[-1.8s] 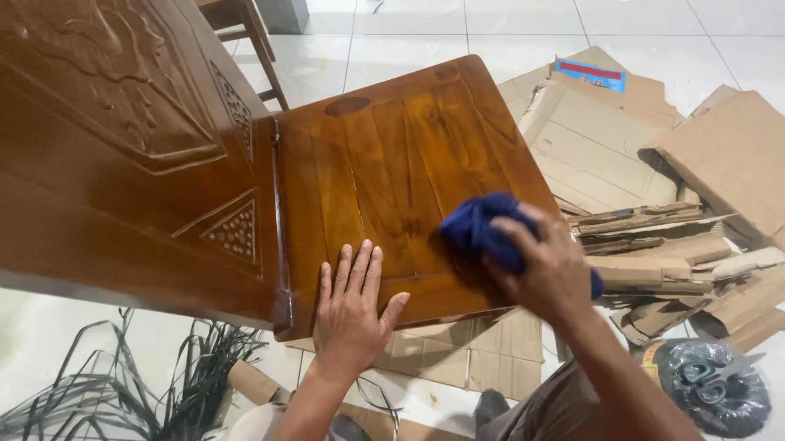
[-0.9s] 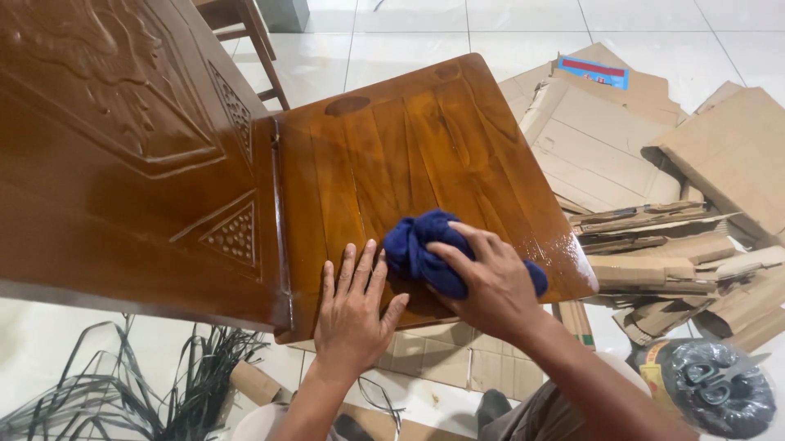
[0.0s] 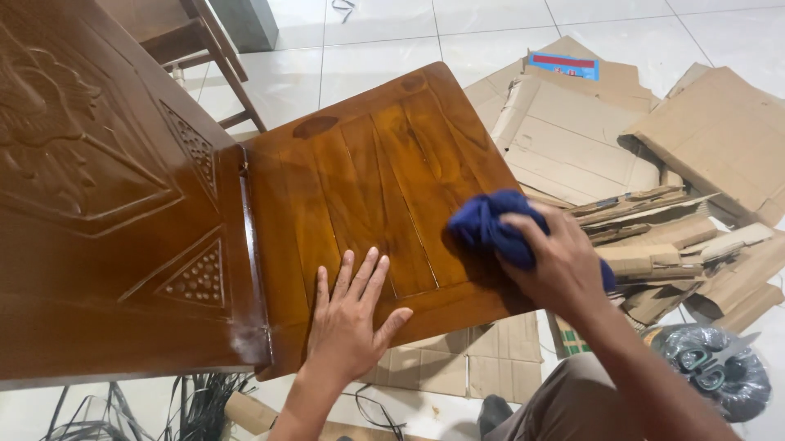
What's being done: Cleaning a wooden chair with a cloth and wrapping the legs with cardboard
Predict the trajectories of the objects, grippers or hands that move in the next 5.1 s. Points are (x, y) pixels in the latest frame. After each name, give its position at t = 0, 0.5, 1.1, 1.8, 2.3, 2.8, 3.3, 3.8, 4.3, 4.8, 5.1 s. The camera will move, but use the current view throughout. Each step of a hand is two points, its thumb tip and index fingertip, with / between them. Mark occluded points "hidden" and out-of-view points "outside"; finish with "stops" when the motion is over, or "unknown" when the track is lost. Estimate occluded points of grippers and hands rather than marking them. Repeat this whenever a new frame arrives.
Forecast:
dark blue cloth: (503, 229) (466, 107) (430, 95) (311, 172) (283, 212) (330, 340) (423, 320) (456, 303) (402, 332) (257, 348) (220, 353)
left hand: (411, 311)/(384, 261) (403, 238)/(378, 201) (379, 218)/(351, 198) (360, 271)/(329, 246) (345, 325)/(324, 308) (330, 357)/(319, 349) (386, 369)/(375, 343) (393, 369)/(386, 338) (377, 373)/(368, 361) outside/(124, 433) (210, 427)/(170, 386)
right hand: (499, 253)/(503, 219) (461, 125)/(464, 97) (434, 115)/(428, 89) (315, 198)/(307, 168) (274, 245)/(267, 209) (352, 381)/(339, 356) (439, 358)/(416, 317) (460, 334)/(451, 299) (408, 375)/(392, 330) (253, 351)/(258, 320) (207, 411)/(220, 338)

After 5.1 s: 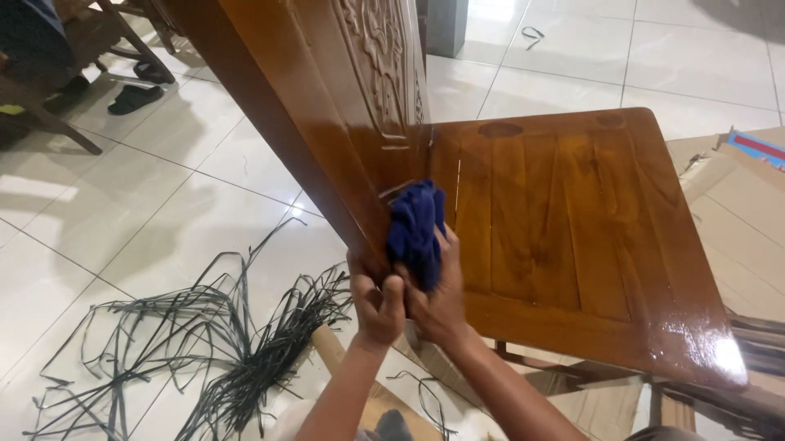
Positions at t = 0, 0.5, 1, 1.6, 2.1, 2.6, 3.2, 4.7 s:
dark blue cloth: (417, 230) (419, 245) (405, 220) (415, 186) (409, 180) (402, 209) (391, 195) (365, 15)
left hand: (398, 274)/(375, 238) (396, 274)/(363, 238) (353, 289)/(370, 242) (363, 283)/(369, 236) (365, 277)/(370, 241) (360, 268)/(374, 235) (372, 273)/(382, 242) (387, 252)/(373, 231)
right hand: (391, 267)/(422, 220) (403, 288)/(428, 207) (378, 224)/(398, 185) (394, 198)/(419, 163) (385, 214)/(415, 166) (387, 227)/(410, 181) (371, 230)/(395, 173) (336, 71)/(366, 1)

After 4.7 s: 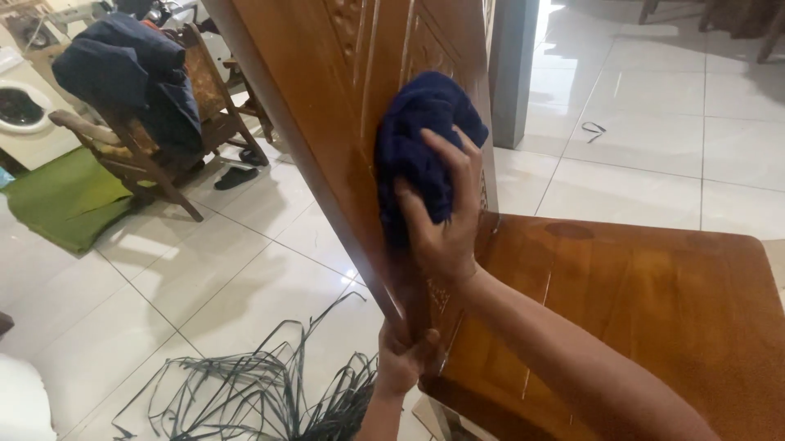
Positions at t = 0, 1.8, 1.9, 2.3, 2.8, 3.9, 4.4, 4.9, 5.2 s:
dark blue cloth: (426, 147) hidden (376, 28) (449, 119) (423, 44) (416, 203) (419, 177) (407, 132) (447, 178)
left hand: (432, 337)/(419, 313) (380, 372)/(406, 362) (370, 372)/(397, 355) (388, 385)/(395, 364) (386, 394)/(392, 364) (383, 376)/(402, 334) (388, 372)/(407, 330) (386, 378)/(404, 335) (383, 376)/(401, 335)

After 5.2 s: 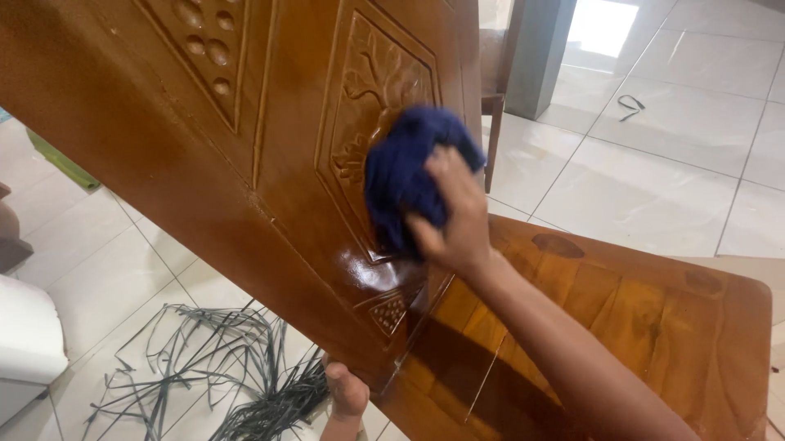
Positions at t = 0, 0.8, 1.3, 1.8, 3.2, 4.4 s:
dark blue cloth: (417, 174) (367, 188) (433, 235) (473, 202) (467, 157) (481, 173)
right hand: (414, 206)/(421, 154) (365, 219)/(354, 166) (419, 254)/(437, 214) (473, 197)/(484, 179) (461, 163)/(479, 137) (480, 158)/(486, 151)

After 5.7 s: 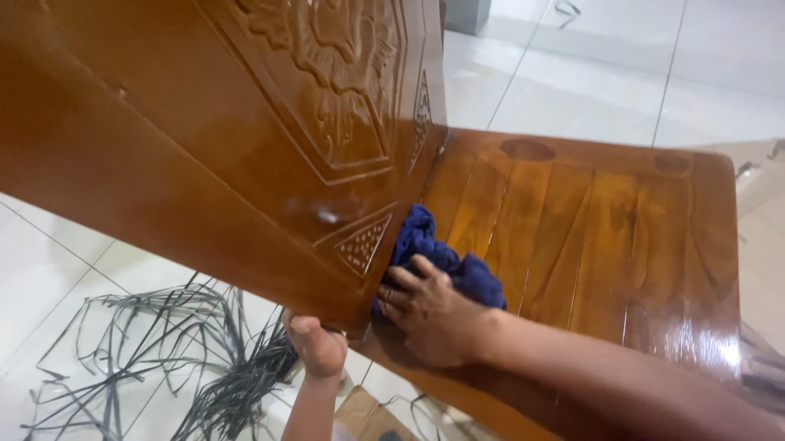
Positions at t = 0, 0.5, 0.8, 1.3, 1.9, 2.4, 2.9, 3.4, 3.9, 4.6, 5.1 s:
dark blue cloth: (439, 260) (440, 271) (443, 271) (435, 333) (476, 364) (676, 340) (694, 267) (503, 200) (638, 171) (728, 417) outside
left hand: (298, 323)/(319, 288) (306, 327)/(338, 297) (301, 327)/(333, 284) (307, 319)/(338, 292) (380, 372)/(320, 353) (532, 421)/(520, 335) (534, 421)/(532, 347) (527, 390)/(525, 345) (524, 385)/(525, 334) outside/(592, 430) outside
right hand: (409, 333)/(386, 297) (411, 337)/(394, 308) (407, 334)/(386, 312) (395, 402)/(385, 390) (459, 428)/(442, 401) (623, 371)/(622, 347) (641, 286)/(638, 272) (464, 218)/(468, 205) (615, 140)/(622, 161) (668, 412)/(675, 391) outside

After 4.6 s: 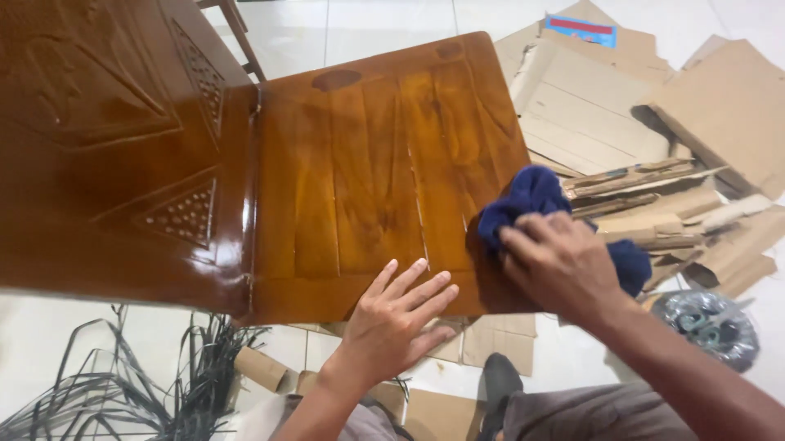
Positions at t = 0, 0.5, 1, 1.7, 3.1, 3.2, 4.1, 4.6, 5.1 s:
dark blue cloth: (546, 227) (525, 287) (554, 322) (512, 326) (426, 345) (445, 317) (339, 324) (308, 316) (277, 352)
left hand: (451, 329)/(453, 288) (443, 344)/(449, 314) (434, 359)/(443, 334) (452, 357)/(461, 341) (413, 349)/(403, 336) (385, 346)/(359, 327) (285, 341)/(268, 298) (275, 341)/(268, 304) (242, 347)/(235, 314)
right hand: (510, 246)/(508, 227) (482, 320)/(484, 295) (554, 315)/(569, 300) (493, 307)/(538, 289) (423, 361)/(433, 338) (436, 344)/(446, 313) (353, 351)/(338, 327) (308, 313)/(309, 301) (289, 366)/(265, 346)

